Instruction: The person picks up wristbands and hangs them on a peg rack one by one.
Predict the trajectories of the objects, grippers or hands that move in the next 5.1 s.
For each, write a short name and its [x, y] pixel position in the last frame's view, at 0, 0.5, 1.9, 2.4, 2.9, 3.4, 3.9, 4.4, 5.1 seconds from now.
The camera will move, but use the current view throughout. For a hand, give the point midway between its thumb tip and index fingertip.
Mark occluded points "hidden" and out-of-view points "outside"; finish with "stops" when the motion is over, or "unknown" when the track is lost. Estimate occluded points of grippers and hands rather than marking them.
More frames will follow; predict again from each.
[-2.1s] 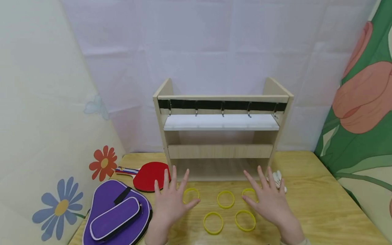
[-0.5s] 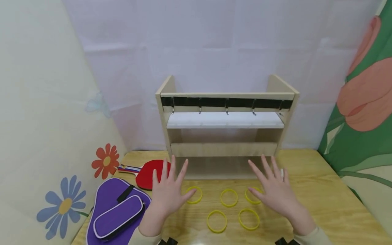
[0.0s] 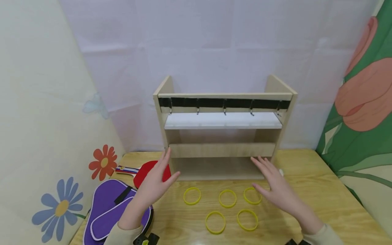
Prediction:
yellow wristband: [252, 195] [252, 195] [252, 195] [252, 195] [252, 195] [253, 195] [252, 193] [251, 186] [239, 176]
left hand: [164, 160] [146, 143] [158, 140] stops
right hand: [238, 169] [243, 169] [245, 185] [243, 188] [243, 189] [244, 189] [245, 186] [243, 181] [232, 172]

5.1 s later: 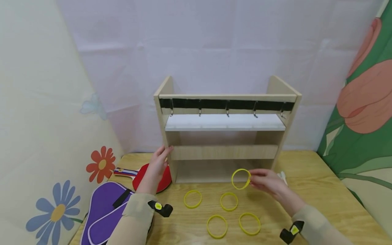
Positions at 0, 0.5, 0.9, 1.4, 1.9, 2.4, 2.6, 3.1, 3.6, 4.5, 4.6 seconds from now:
yellow wristband: [241, 179] [226, 171] [211, 159] [200, 145] [188, 131] [179, 123] [178, 119] [177, 120] [177, 122] stops
right hand: [234, 175] [221, 167] [209, 157] [198, 145] [187, 132] [177, 127] [176, 125] [173, 125] [173, 128] [169, 131] [169, 131]

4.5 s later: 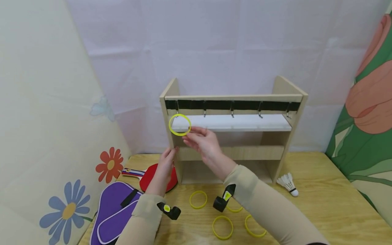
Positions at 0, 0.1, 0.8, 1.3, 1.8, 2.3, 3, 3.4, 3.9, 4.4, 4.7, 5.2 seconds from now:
right hand: [175, 131] [175, 132] [180, 139] [191, 149] [202, 158] [216, 166] [233, 179] [240, 189] [245, 199] [245, 205] [245, 208] [243, 212]

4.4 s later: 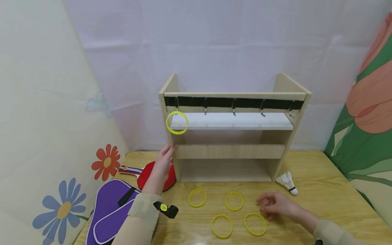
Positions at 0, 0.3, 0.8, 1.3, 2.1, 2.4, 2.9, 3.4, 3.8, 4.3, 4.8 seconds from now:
yellow wristband: [255, 225] [255, 225] [255, 225] [255, 225] [254, 219] [253, 215] [250, 204] [243, 196] [239, 187] [237, 175] [232, 165]
right hand: [245, 204] [244, 207] [242, 210] [242, 212] [243, 208] [243, 203] [241, 195] [236, 190] [234, 183] [233, 172] [228, 163]

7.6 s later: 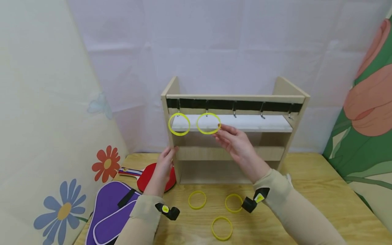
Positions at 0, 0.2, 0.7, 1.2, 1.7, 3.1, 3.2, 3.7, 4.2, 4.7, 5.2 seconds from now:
right hand: [206, 128] [205, 129] [205, 131] [211, 145] [218, 158] [227, 188] [227, 189] [227, 194] [227, 197] [227, 199] [228, 196]

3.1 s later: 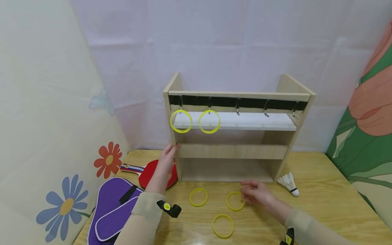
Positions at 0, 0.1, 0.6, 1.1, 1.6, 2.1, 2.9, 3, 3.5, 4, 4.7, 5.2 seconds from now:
yellow wristband: [235, 201] [235, 201] [235, 201] [235, 201] [235, 201] [236, 199] [239, 179] [239, 178] [240, 166] [243, 154] [245, 131] [243, 119]
right hand: [228, 186] [228, 187] [229, 192] [228, 195] [229, 197] [230, 194] [232, 174] [233, 173] [235, 162] [238, 152] [240, 132] [238, 124]

